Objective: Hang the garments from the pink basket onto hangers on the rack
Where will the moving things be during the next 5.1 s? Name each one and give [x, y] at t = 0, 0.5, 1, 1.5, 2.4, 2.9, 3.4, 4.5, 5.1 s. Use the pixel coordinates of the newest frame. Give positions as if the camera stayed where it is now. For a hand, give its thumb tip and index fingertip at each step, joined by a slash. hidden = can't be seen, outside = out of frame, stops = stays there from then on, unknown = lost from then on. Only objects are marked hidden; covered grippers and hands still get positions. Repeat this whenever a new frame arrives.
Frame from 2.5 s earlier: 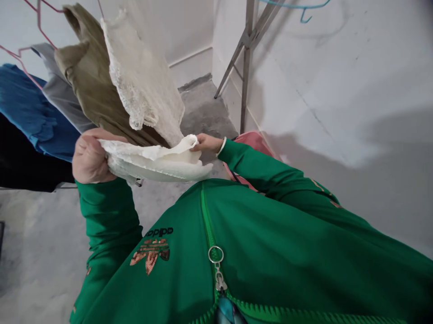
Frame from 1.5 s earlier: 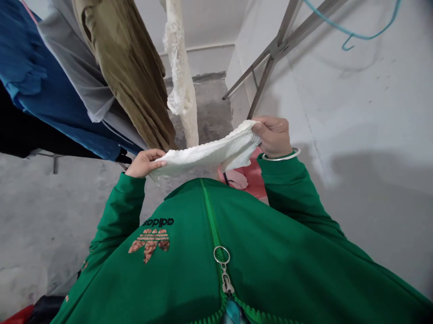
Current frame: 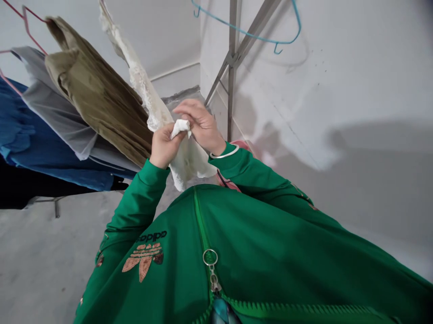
plain cream top: [187, 157] [170, 149] [191, 156] [191, 160] [175, 169] [167, 185] [176, 162] [198, 170] [174, 169]
turquoise wire hanger: [250, 27] [250, 27] [250, 27] [250, 27] [250, 27] outside outside [220, 144] [192, 137]
left hand: [190, 130]/[183, 124] [169, 119]/[166, 119] [152, 162]/[144, 156] [153, 160]/[154, 165] [147, 164]/[146, 165] [167, 165]/[167, 175] [160, 144]/[162, 150] [188, 152]/[186, 156] [161, 151]/[158, 155]
right hand: [184, 118]/[179, 119] [181, 160]/[181, 149] [218, 128]/[220, 128] [215, 129]/[217, 126] [195, 150]/[191, 146] outside [276, 39]/[277, 38] [215, 137]/[215, 135] [203, 168]/[200, 165]

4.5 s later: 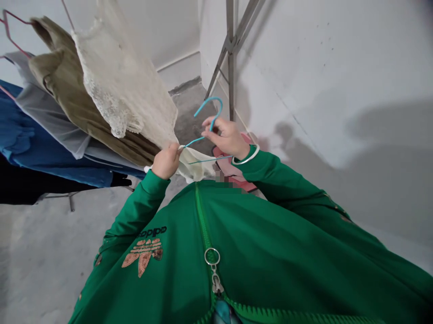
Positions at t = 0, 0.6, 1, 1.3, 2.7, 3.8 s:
plain cream top: [191, 166] [169, 166] [171, 166] [169, 165] [198, 152] [177, 61]
turquoise wire hanger: [206, 140] [179, 133] [147, 131] [158, 138] [186, 110] outside
left hand: [180, 149]/[179, 152] [151, 149]/[149, 152] [134, 154]/[135, 154] [133, 155]/[134, 155] [145, 158]/[141, 156] [161, 187]/[164, 188]
right hand: [205, 132]/[206, 129] [200, 164]/[197, 160] [208, 155]/[207, 156] [213, 149]/[212, 150] [242, 110]/[237, 114] outside/[190, 19]

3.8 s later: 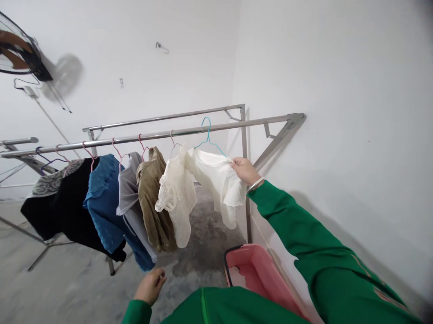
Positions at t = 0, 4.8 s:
plain cream top: [218, 180] [179, 225]
left hand: [163, 275]/[164, 279] [244, 302]/[245, 295]
right hand: [228, 162]/[230, 167] outside

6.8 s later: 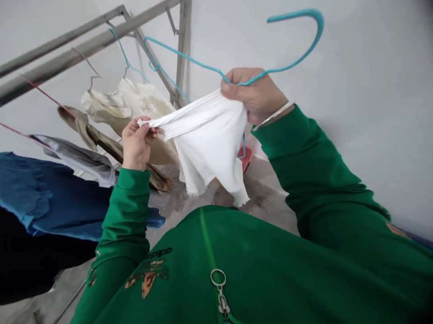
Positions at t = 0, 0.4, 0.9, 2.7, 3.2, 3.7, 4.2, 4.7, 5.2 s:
white top with blue trim: [210, 144] [200, 157] [161, 175] [178, 194] [142, 223] [185, 203] [162, 199] [152, 212] [151, 208]
turquoise wire hanger: [227, 83] [188, 105] [172, 142] [203, 154] [194, 193] [175, 185] [166, 172] [150, 184] [130, 192]
left hand: [150, 120]/[147, 120] [184, 127]/[176, 120] [150, 147]/[154, 146] [146, 199]/[143, 200] [144, 197]/[141, 210] [167, 191]/[166, 192] [147, 184]/[146, 190] [129, 200]/[128, 206] [113, 211]/[113, 216]
right hand: [217, 87]/[225, 92] [180, 112]/[180, 108] [163, 155]/[177, 156] [198, 158]/[205, 161] [194, 197]/[207, 199] [171, 192]/[179, 191] [188, 195]/[183, 198] [173, 202]/[162, 202] [193, 183]/[191, 183]

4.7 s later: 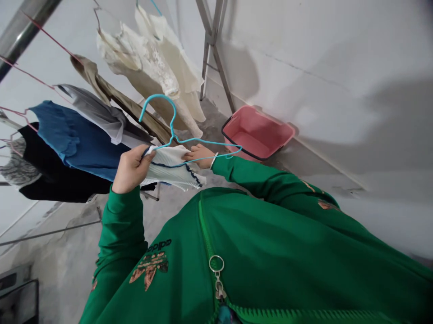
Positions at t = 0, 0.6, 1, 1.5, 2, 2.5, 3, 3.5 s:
white top with blue trim: [173, 167] [172, 164] [171, 161] [171, 156] [187, 164] [194, 159] [192, 151] [185, 148]
turquoise wire hanger: [175, 142] [156, 145] [152, 135] [157, 136] [174, 134] [188, 129] [176, 114] [157, 118]
left hand: [153, 152]/[153, 157] [140, 157]/[141, 161] [138, 149]/[139, 153] [141, 148]/[142, 152] [157, 161]/[156, 159] [162, 155]/[164, 155] [147, 145]/[150, 142] [132, 146]/[135, 145]
right hand: [193, 164]/[183, 161] [218, 152]/[216, 151] [219, 160]/[215, 158] [210, 133]/[208, 131] [207, 130]/[207, 130] [220, 122]/[221, 126] [226, 118]/[222, 112] [233, 118]/[228, 116]

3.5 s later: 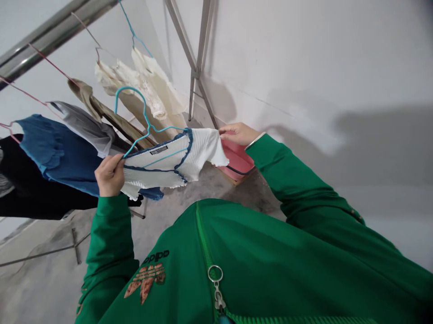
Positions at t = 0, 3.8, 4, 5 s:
white top with blue trim: [176, 160] [165, 69] stops
turquoise wire hanger: [150, 133] [156, 27] stops
cream lace top on hanger: [129, 90] [129, 90] [129, 90] [160, 76]
olive garment on hanger: [101, 112] [101, 112] [101, 112] [160, 78]
gray top on hanger: [88, 129] [88, 129] [83, 135] [168, 99]
blue ruffled top on hanger: [58, 153] [90, 170] [99, 163] [170, 112]
black top on hanger: [30, 189] [80, 189] [93, 174] [166, 117]
gray patterned and black top on hanger: [5, 184] [46, 167] [65, 156] [134, 90]
left hand: [124, 158]/[127, 157] [27, 146]/[8, 131] [40, 129]/[27, 117] [118, 63]/[106, 49]

